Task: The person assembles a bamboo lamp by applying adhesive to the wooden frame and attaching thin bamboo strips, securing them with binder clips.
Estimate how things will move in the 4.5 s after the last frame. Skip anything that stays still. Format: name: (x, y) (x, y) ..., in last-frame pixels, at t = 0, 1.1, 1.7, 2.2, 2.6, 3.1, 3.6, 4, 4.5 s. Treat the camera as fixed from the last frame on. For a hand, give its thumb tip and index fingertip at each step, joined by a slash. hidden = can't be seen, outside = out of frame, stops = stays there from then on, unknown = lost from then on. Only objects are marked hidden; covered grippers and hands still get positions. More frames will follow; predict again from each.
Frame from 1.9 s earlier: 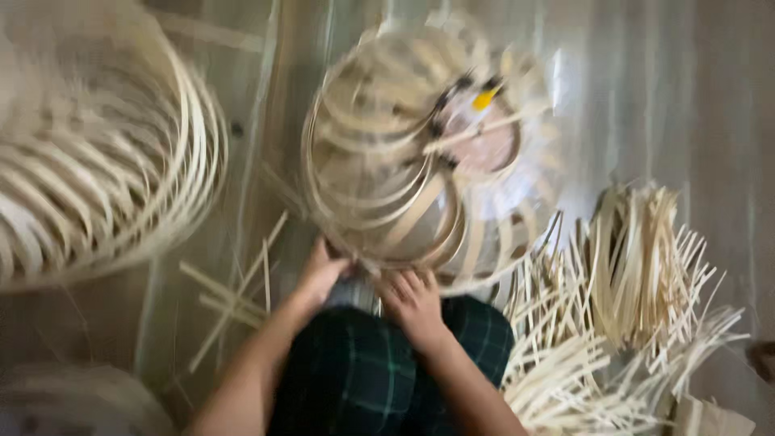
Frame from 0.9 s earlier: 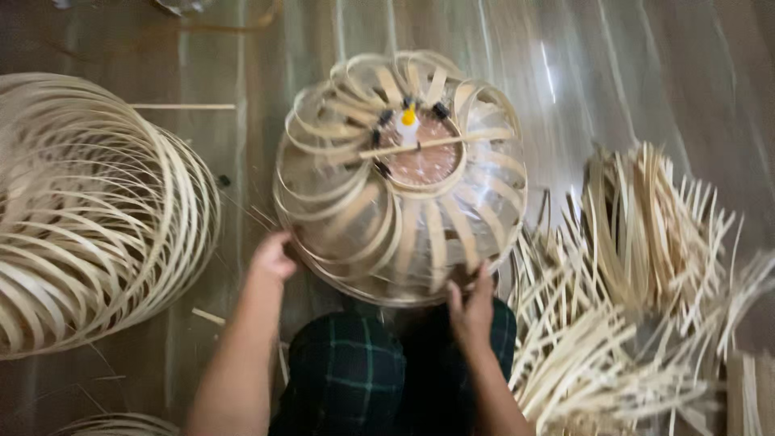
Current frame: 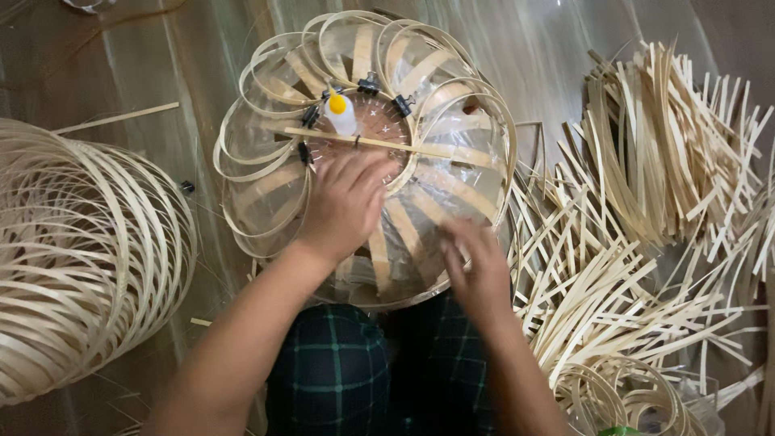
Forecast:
round bamboo lamp frame: (367, 160) (376, 148) (376, 150) (387, 147) (390, 145) (385, 145) (383, 150) (374, 147) (359, 184)
white glue bottle with yellow nozzle: (340, 114) (340, 114) (340, 114) (340, 114) (340, 114) (340, 114) (340, 114) (340, 114) (339, 132)
left hand: (380, 193)/(391, 165) (396, 170)/(410, 140) (390, 162)/(410, 129) (408, 129)/(448, 82) (402, 138)/(439, 95) (402, 141)/(439, 105) (399, 143)/(432, 108) (393, 140)/(428, 104) (405, 169)/(406, 139)
right hand: (446, 244)/(450, 221) (432, 162)/(424, 137) (435, 172)/(422, 135) (442, 172)/(443, 126) (441, 127)/(445, 97) (433, 119)/(436, 109) (429, 123)/(435, 110) (430, 122)/(436, 101) (340, 154)/(350, 97)

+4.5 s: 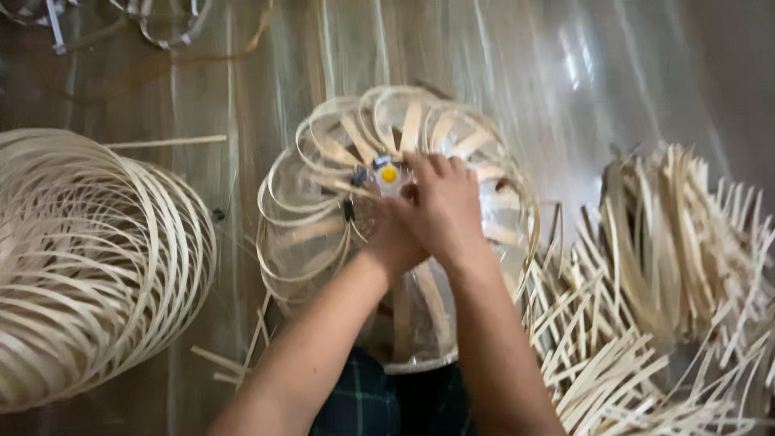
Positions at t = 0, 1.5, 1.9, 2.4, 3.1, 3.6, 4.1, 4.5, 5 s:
round bamboo lamp frame: (397, 228) (392, 208) (390, 208) (390, 208) (390, 207) (388, 208) (377, 229) (379, 236) (391, 232)
white glue bottle with yellow nozzle: (389, 180) (501, 237) (499, 235) (499, 236) (496, 234) (531, 244) (460, 169) (391, 170) (387, 197)
left hand: (442, 219)/(446, 192) (431, 203)/(457, 163) (430, 201)/(458, 163) (436, 198)/(459, 163) (435, 199)/(458, 163) (435, 198)/(460, 165) (436, 216)/(459, 188) (438, 208)/(449, 184) (437, 220)/(452, 205)
right hand: (392, 201)/(408, 154) (481, 244)/(505, 220) (477, 241)/(502, 217) (476, 239)/(501, 218) (475, 238)/(497, 216) (515, 252)/(534, 231) (438, 188)/(458, 155) (375, 182)/(392, 151) (432, 211)/(453, 180)

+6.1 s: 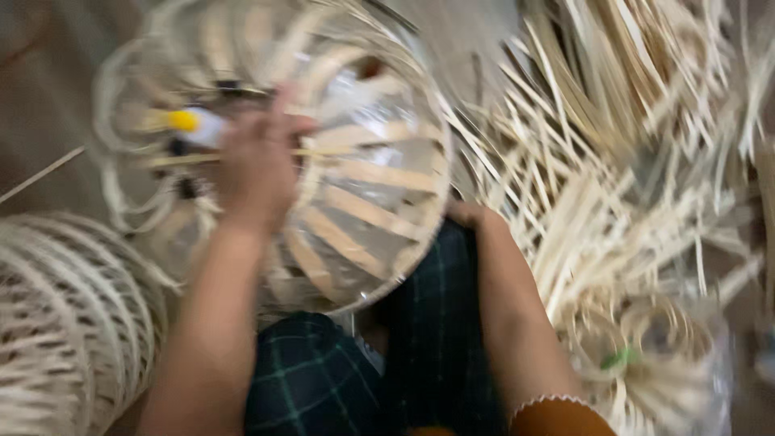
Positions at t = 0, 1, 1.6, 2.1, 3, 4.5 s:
round bamboo lamp frame: (276, 151) (260, 206) (261, 209) (261, 206) (242, 168) (242, 162)
black binder clip: (269, 92) (269, 92) (280, 125) (281, 75) (334, 137) (326, 147)
left hand: (284, 136)/(288, 84) (309, 156)/(306, 105) (319, 162)/(332, 129) (324, 168)/(331, 118) (315, 144)/(299, 87) (326, 129)/(286, 74)
right hand: (432, 206)/(435, 225) (499, 202)/(510, 206) (285, 131)/(298, 107) (289, 91)/(321, 80) (349, 150)/(348, 132) (334, 125)/(350, 117)

